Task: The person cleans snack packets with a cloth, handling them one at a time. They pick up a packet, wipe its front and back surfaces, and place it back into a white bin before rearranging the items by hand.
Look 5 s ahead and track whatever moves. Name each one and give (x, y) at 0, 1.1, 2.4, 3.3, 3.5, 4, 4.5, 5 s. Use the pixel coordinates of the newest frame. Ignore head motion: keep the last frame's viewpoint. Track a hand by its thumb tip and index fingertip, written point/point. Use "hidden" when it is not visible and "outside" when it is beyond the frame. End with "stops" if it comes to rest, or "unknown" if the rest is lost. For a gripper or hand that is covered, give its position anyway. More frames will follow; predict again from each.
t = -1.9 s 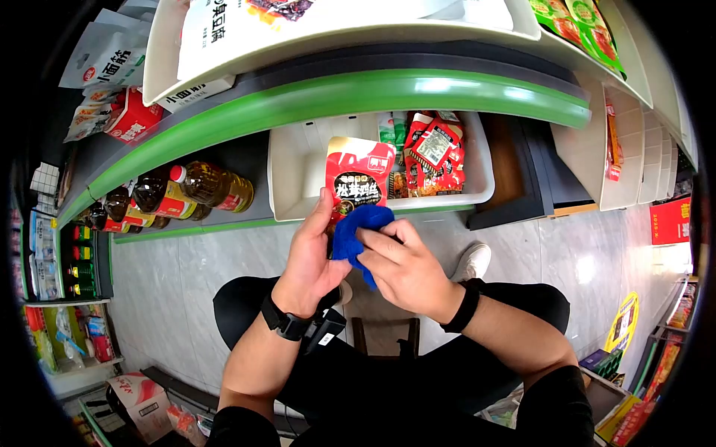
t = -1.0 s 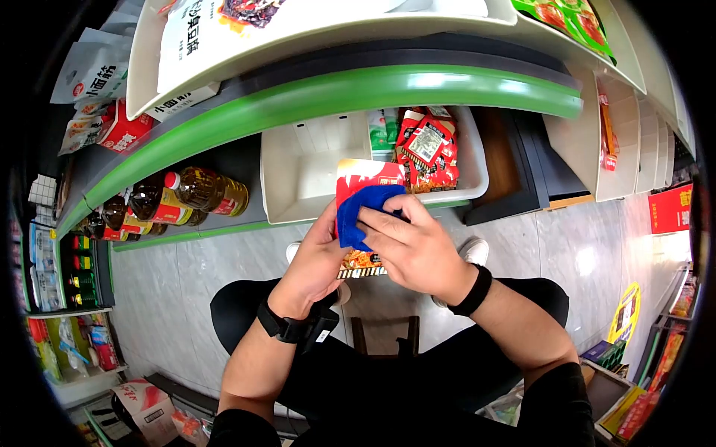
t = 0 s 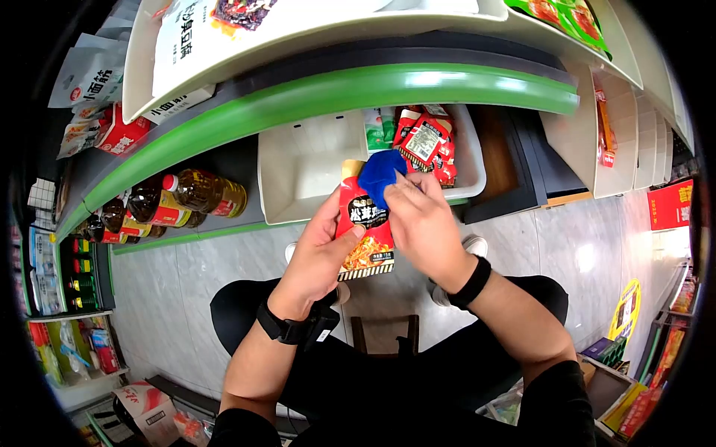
blue cleaning cloth: (380, 174) (409, 196) (416, 217) (440, 188) (432, 185) (447, 181) (442, 183) (485, 160)
red snack packet: (366, 220) (359, 213) (363, 203) (318, 151) (318, 151) (346, 164) stops
left hand: (366, 231)/(360, 181) (353, 223)/(342, 175) (351, 209)/(349, 201) (307, 157)/(304, 160) (312, 154)/(307, 153) (351, 169)/(339, 172) (345, 171)/(340, 168) (372, 118)/(365, 122)
right hand: (395, 214)/(385, 190) (424, 187)/(416, 175) (390, 182)/(394, 196) (420, 148)/(426, 169) (413, 142)/(418, 164) (431, 141)/(432, 164) (427, 144)/(429, 164) (481, 116)/(474, 134)

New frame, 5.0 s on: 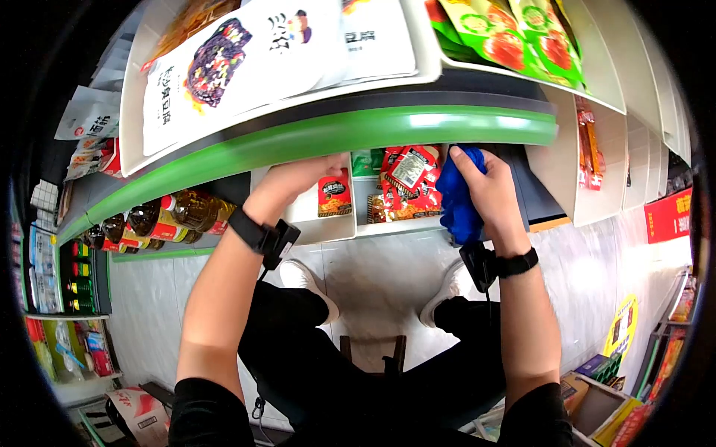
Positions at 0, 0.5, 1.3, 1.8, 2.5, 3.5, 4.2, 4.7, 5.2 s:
blue cleaning cloth: (459, 193) (431, 224) (417, 212) (431, 228) (422, 231) (346, 255) (340, 260) (371, 220) (346, 269)
red snack packet: (409, 170) (409, 170) (408, 169) (417, 183) (343, 209) (351, 223) (346, 230) (347, 229) (336, 235)
left hand: (350, 153)/(345, 156) (394, 228)/(382, 232) (366, 232)/(357, 232) (361, 231)/(353, 235) (352, 221)/(357, 198) (328, 196)/(358, 203) (329, 201)/(351, 204) (330, 196)/(354, 196) (320, 192)/(345, 197)
right hand: (455, 150)/(449, 168) (410, 199)/(431, 184) (398, 191)/(410, 179) (421, 195)/(419, 196) (417, 192)/(420, 184) (362, 278)/(345, 256) (355, 284)/(337, 261) (380, 238)/(367, 205) (350, 299)/(330, 279)

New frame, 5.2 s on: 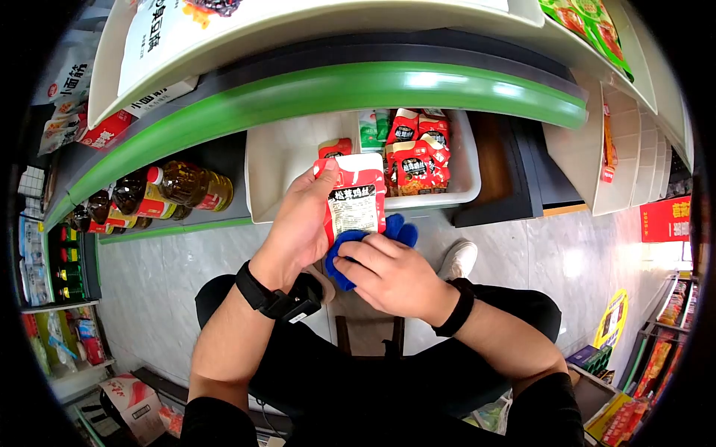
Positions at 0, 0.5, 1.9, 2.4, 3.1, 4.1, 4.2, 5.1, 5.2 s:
blue cleaning cloth: (358, 248) (362, 223) (408, 196) (392, 204) (396, 202) (361, 235) (359, 240) (395, 260) (402, 249)
red snack packet: (355, 208) (366, 237) (378, 223) (379, 234) (373, 234) (365, 214) (359, 209) (341, 188) (365, 171)
left hand: (333, 159)/(358, 166) (347, 172)/(381, 186) (387, 225)/(396, 193) (390, 243)/(406, 209) (379, 200)/(396, 198) (327, 158)/(384, 177) (315, 152)/(375, 169) (291, 136)/(328, 138) (318, 142)/(309, 143)
right hand: (360, 282)/(340, 259) (372, 255)/(357, 225) (408, 208)/(409, 176) (403, 221)/(393, 190) (398, 217)/(395, 182) (366, 272)/(346, 243) (360, 276)/(346, 255) (374, 231)/(374, 217) (386, 217)/(391, 207)

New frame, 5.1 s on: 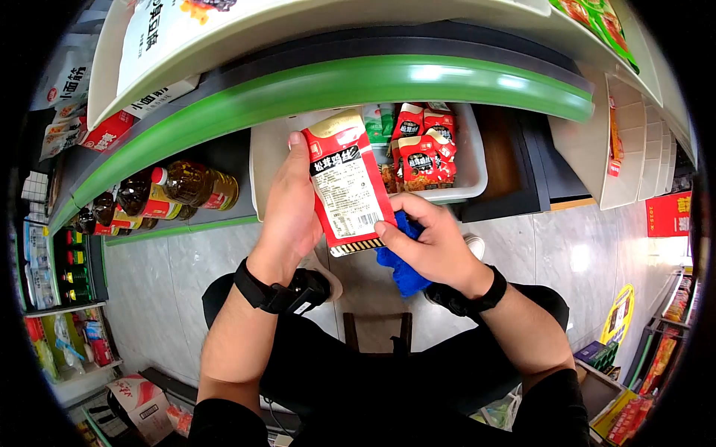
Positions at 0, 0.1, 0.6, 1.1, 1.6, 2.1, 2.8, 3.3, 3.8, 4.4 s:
blue cleaning cloth: (403, 257) (410, 246) (394, 234) (382, 215) (388, 216) (369, 222) (375, 220) (400, 181) (402, 186) (372, 232)
red snack packet: (347, 184) (371, 167) (362, 176) (380, 189) (360, 175) (376, 179) (384, 186) (385, 205) (397, 217) (389, 191)
left hand: (296, 133)/(333, 134) (323, 138)/(314, 140) (340, 146)/(386, 154) (346, 159)/(404, 176) (321, 146)/(381, 154) (333, 152)/(396, 168) (354, 161)/(395, 179) (363, 168)/(399, 178) (393, 252)/(411, 188) (361, 215)/(391, 172)
right hand: (381, 228)/(381, 214) (394, 213)/(398, 203) (377, 240)/(383, 211) (378, 250)/(368, 213) (396, 237)/(394, 212) (372, 260)/(353, 231) (377, 257)/(364, 227) (407, 211)/(397, 172) (409, 205)/(404, 159) (392, 240)/(376, 212)

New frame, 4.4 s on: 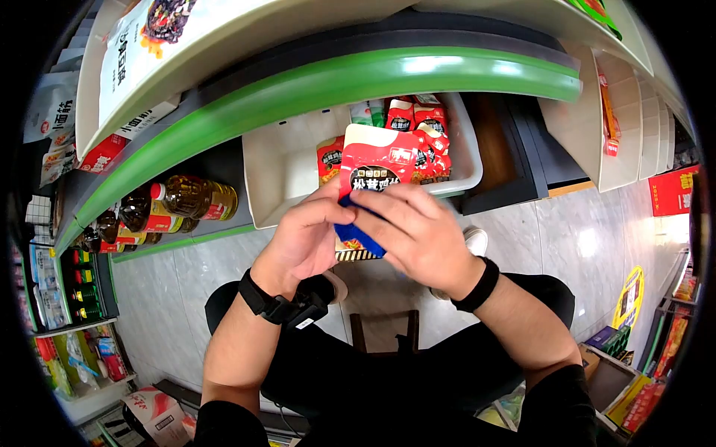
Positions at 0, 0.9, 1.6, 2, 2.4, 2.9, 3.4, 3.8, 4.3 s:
blue cleaning cloth: (358, 232) (395, 178) (404, 172) (376, 208) (393, 202) (364, 245) (406, 177) (366, 217) (364, 254)
red snack packet: (373, 190) (381, 214) (378, 201) (357, 187) (353, 181) (354, 185) (387, 212) (375, 213) (340, 183)
left hand: (344, 217)/(375, 170) (387, 211)/(392, 181) (375, 196)/(379, 169) (352, 180)/(360, 162) (346, 171)/(356, 156) (331, 162)/(356, 160) (364, 177)/(400, 183) (329, 164)/(388, 177) (319, 153)/(340, 152)
right hand: (380, 239)/(360, 212) (403, 189)/(392, 152) (409, 184)/(400, 147) (385, 231)/(375, 196) (399, 218)/(387, 178) (372, 268)/(353, 239) (407, 192)/(406, 145) (368, 245)/(353, 199) (373, 271)/(362, 244)

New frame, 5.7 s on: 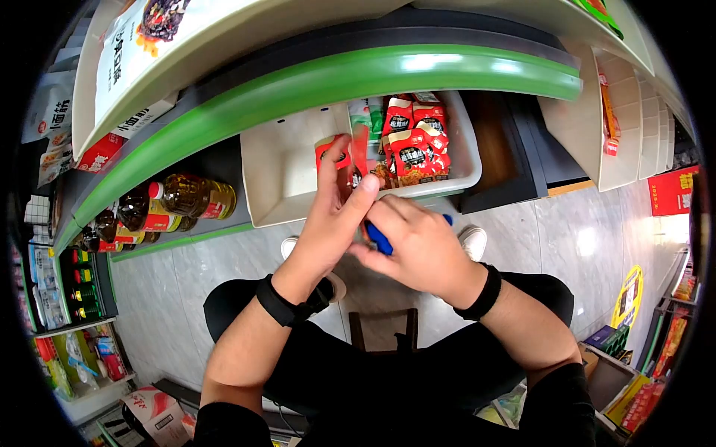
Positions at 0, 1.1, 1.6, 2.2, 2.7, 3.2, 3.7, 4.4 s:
blue cleaning cloth: (381, 236) (349, 253) (400, 193) (409, 202) (401, 216) (363, 223) (385, 205) (393, 248)
red snack packet: (357, 165) (356, 189) (377, 213) (361, 201) (354, 200) (360, 192) (372, 202) (338, 182)
left hand: (363, 170)/(356, 144) (324, 156)/(378, 160) (363, 176)/(395, 196) (333, 157)/(377, 174) (326, 157)/(369, 172) (329, 159)/(371, 172) (346, 164)/(383, 173) (304, 149)/(343, 152)
right hand: (360, 248)/(371, 216) (355, 274)/(342, 247) (406, 195)/(400, 153) (416, 190)/(416, 161) (399, 211)/(395, 186) (372, 247)/(363, 213) (387, 215)/(380, 179) (377, 247)/(377, 211)

